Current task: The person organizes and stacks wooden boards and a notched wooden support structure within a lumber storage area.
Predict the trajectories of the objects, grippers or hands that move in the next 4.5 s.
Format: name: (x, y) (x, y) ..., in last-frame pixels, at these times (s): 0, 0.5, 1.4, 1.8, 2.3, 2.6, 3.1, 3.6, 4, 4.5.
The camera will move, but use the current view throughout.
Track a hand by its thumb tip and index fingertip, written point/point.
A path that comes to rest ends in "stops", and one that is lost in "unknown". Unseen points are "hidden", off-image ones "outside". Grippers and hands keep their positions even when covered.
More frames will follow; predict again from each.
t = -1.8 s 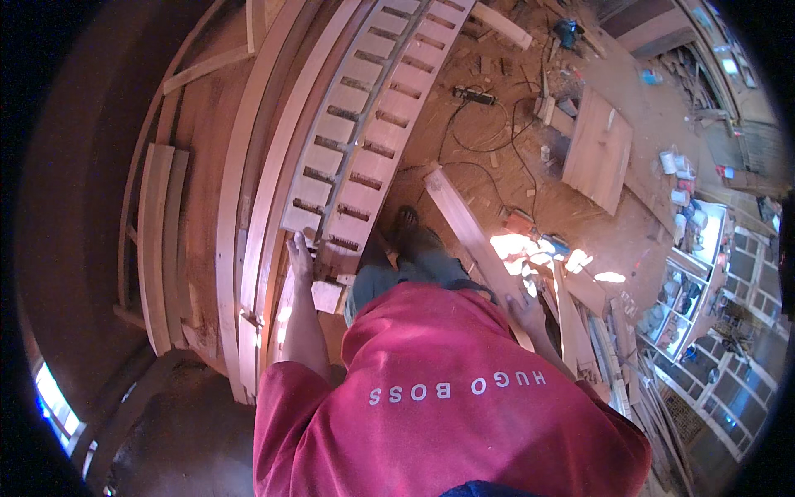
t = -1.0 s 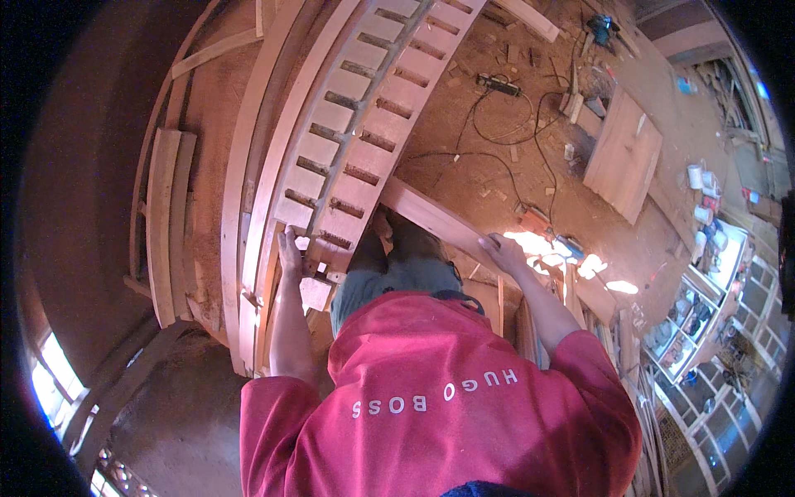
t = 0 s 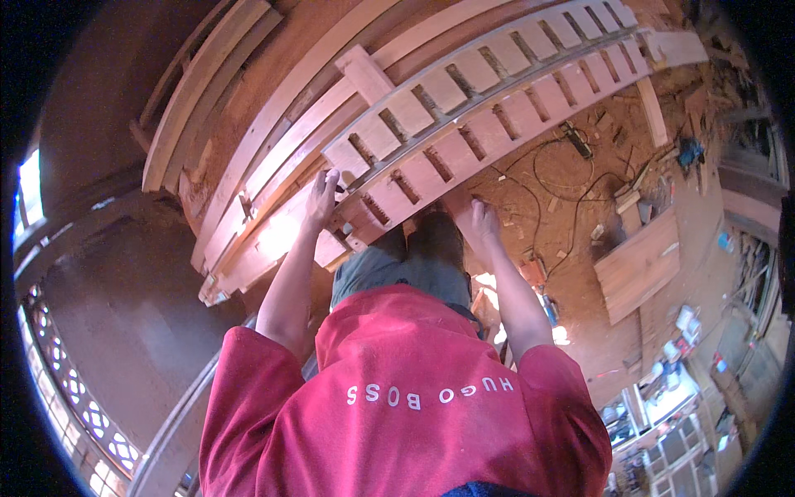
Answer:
short flat wooden plank: (455, 201) (381, 85) (400, 87) (414, 90) (429, 105) (429, 105) (424, 102) (427, 114) (429, 108) (454, 125)
notched wooden structure with two rows of slots: (494, 94) (483, 98) (479, 108) (479, 108) (501, 110) (500, 114) (496, 119) (496, 126) (510, 116) (510, 133)
long wooden beam: (404, 43) (404, 43) (404, 43) (327, 91) (303, 86) (292, 54) (307, 39) (320, 48) (332, 40) (319, 85)
left hand: (336, 172)/(332, 173) (344, 177)/(333, 173) (308, 207)/(284, 181) (272, 213)/(258, 166) (252, 194)/(238, 153) (223, 160)/(213, 123) (219, 164)/(213, 122) (236, 175)/(228, 135) (239, 173)/(230, 133) (257, 189)/(248, 147)
right hand: (469, 202)/(472, 206) (475, 202)/(484, 194) (409, 203)/(409, 203) (446, 226)/(473, 215) (469, 218)/(497, 199) (464, 218)/(490, 201) (463, 214)/(485, 202) (466, 219)/(489, 210) (473, 217)/(498, 204) (461, 222)/(491, 202)

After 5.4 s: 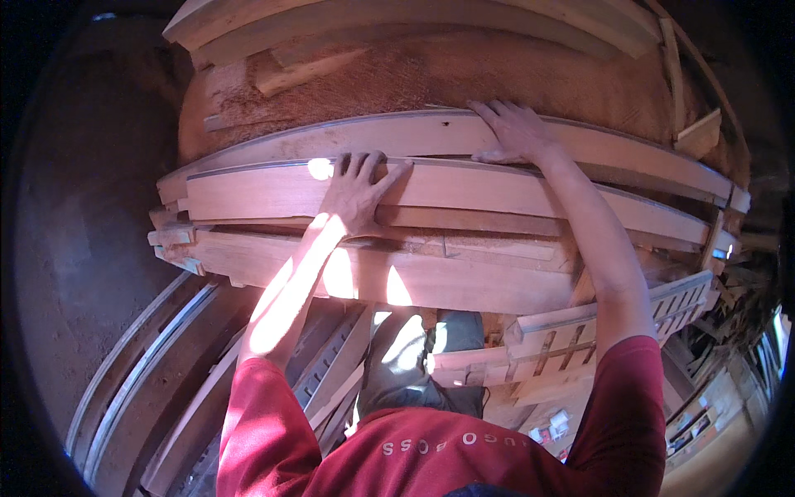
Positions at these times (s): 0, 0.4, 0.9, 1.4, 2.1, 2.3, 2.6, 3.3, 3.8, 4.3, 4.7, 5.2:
short flat wooden plank: (584, 288) (584, 288) (584, 288) (584, 288) (524, 354) (526, 353) (527, 353) (535, 320) (551, 330) (557, 355) stops
notched wooden structure with two rows of slots: (590, 344) (590, 344) (590, 344) (590, 344) (619, 333) (619, 337) (617, 335) (626, 302) (647, 297) (644, 286) (636, 289) (637, 268)
long wooden beam: (478, 186) (469, 212) (472, 188) (649, 195) stops
long wooden beam: (478, 132) (465, 106) (452, 106) (494, 101) (678, 174) stops
left hand: (394, 232)/(409, 159) (386, 239)/(410, 181) (368, 224)/(358, 188) (371, 216)/(359, 187) (442, 332)/(436, 312) (442, 324)/(436, 306) (443, 322)/(436, 311) (449, 260)/(440, 257) (493, 248)/(477, 204) (557, 225)/(539, 184) (573, 269)/(560, 226) (639, 288)/(646, 253)
right hand: (479, 155)/(475, 103) (498, 132)/(499, 80) (500, 130)/(502, 77) (527, 133)/(552, 92) (510, 377)/(539, 382) (514, 379)/(537, 378) (512, 381)/(538, 379) (510, 360)/(533, 359) (524, 359)/(542, 347) (631, 319)/(626, 317) (640, 323)/(636, 318) (641, 323)/(631, 313)

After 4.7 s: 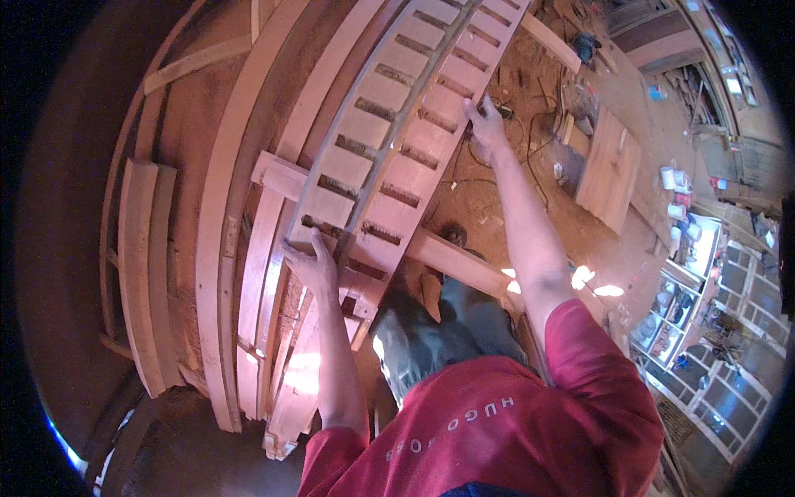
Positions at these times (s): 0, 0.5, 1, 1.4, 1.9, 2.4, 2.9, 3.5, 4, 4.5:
notched wooden structure with two rows of slots: (407, 109) (413, 88) (414, 62) (420, 69) (419, 91) (440, 66) (437, 56) (401, 117) (409, 114) (414, 102)
left hand: (314, 229)/(277, 238) (335, 155)/(301, 147) (344, 108)/(321, 117) (380, 98)/(331, 104) (387, 103)/(337, 108) (387, 112)/(339, 118) (383, 124)/(341, 137) unknown
right hand: (463, 100)/(472, 97) (463, 98)/(464, 103) (440, 114)/(445, 114) (494, 27)/(493, 17) (455, 9)/outside (459, 27)/(454, 5) (454, 19)/(448, 0) outside outside outside

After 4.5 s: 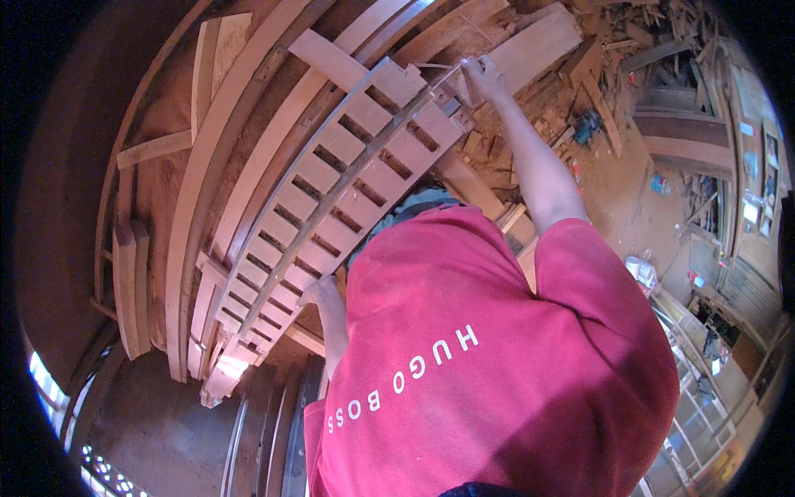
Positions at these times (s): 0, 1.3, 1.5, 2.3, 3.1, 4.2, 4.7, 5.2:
notched wooden structure with two rows of slots: (322, 209) (326, 203) (326, 203) (316, 208) (305, 227) (298, 229) (295, 232) (286, 251)
right hand: (459, 62)/(472, 65) (459, 61)/(472, 64) (460, 61)/(473, 64) (458, 60)/(472, 56) (356, 108)/(351, 92) (272, 181)/(276, 161) (289, 197)/(277, 172) (369, 243)/(324, 225)

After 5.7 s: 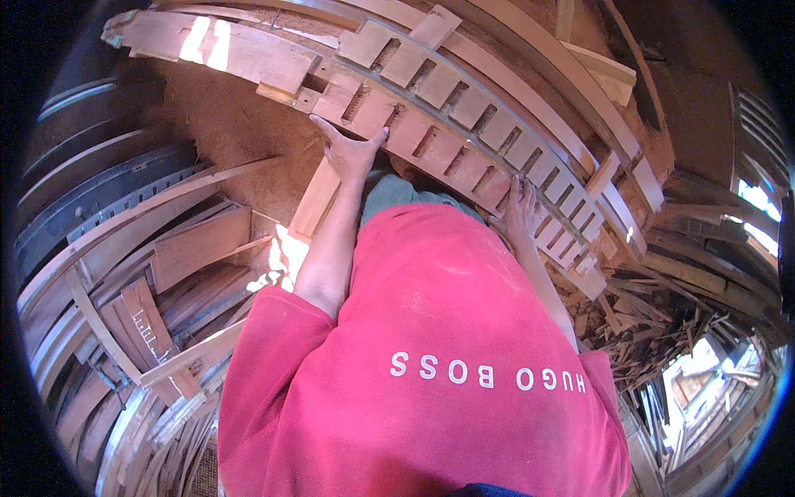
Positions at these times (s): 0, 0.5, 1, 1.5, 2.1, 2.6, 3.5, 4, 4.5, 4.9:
notched wooden structure with two rows of slots: (467, 134) (464, 140) (473, 146) (474, 148) (475, 147) (474, 150) (503, 165) (507, 167) (502, 164) (500, 165)
left hand: (386, 131)/(310, 120) (381, 131)/(305, 120) (376, 130)/(304, 117) (377, 130)/(302, 117) (381, 133)/(305, 122) (379, 134)/(304, 123) (431, 136)/(428, 78) (489, 169)/(523, 117) (481, 167)/(526, 117) (472, 164)/(526, 120)
right hand: (495, 216)/(519, 177) (493, 212)/(512, 178) (492, 209)/(509, 179) (489, 210)/(509, 178) (492, 214)/(509, 179) (492, 213)/(509, 178) (499, 236)/(506, 236) (503, 215)/(489, 212) (492, 210)/(482, 209) (495, 212)/(483, 211)

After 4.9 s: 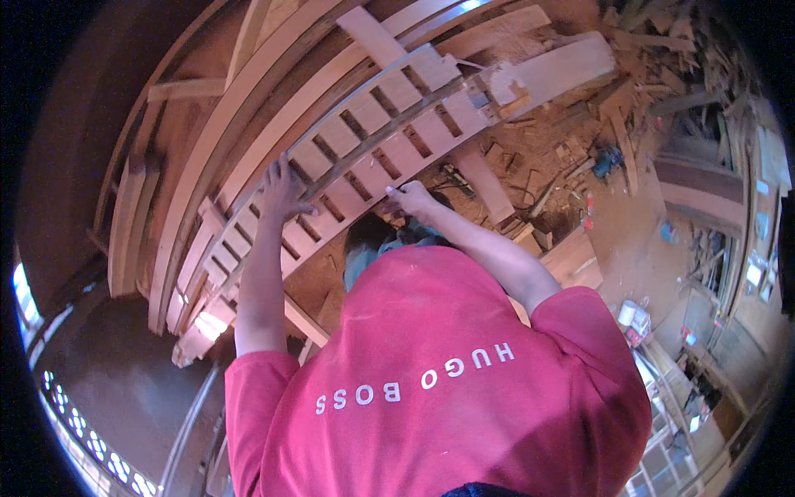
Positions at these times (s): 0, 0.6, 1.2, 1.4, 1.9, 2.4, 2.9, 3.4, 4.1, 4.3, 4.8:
left hand: (314, 213)/(280, 153) (320, 204)/(288, 151) (343, 313)/(349, 313) (338, 321)/(343, 323) (261, 251)/(254, 243) (291, 235)/(273, 182) (293, 224)/(282, 180) (362, 274)/(360, 249) (326, 255)/(320, 245) (301, 231)/(297, 223) (281, 178)/(266, 169)
right hand: (385, 190)/(385, 198) (414, 187)/(417, 191) (370, 176)/(380, 177) (356, 177)/(359, 176) (366, 194)/(366, 188) (426, 284)/(427, 285) (422, 307)/(421, 303) (380, 326)/(380, 324) (469, 304)/(467, 302) (475, 274)/(474, 272) (422, 172)/(421, 162)

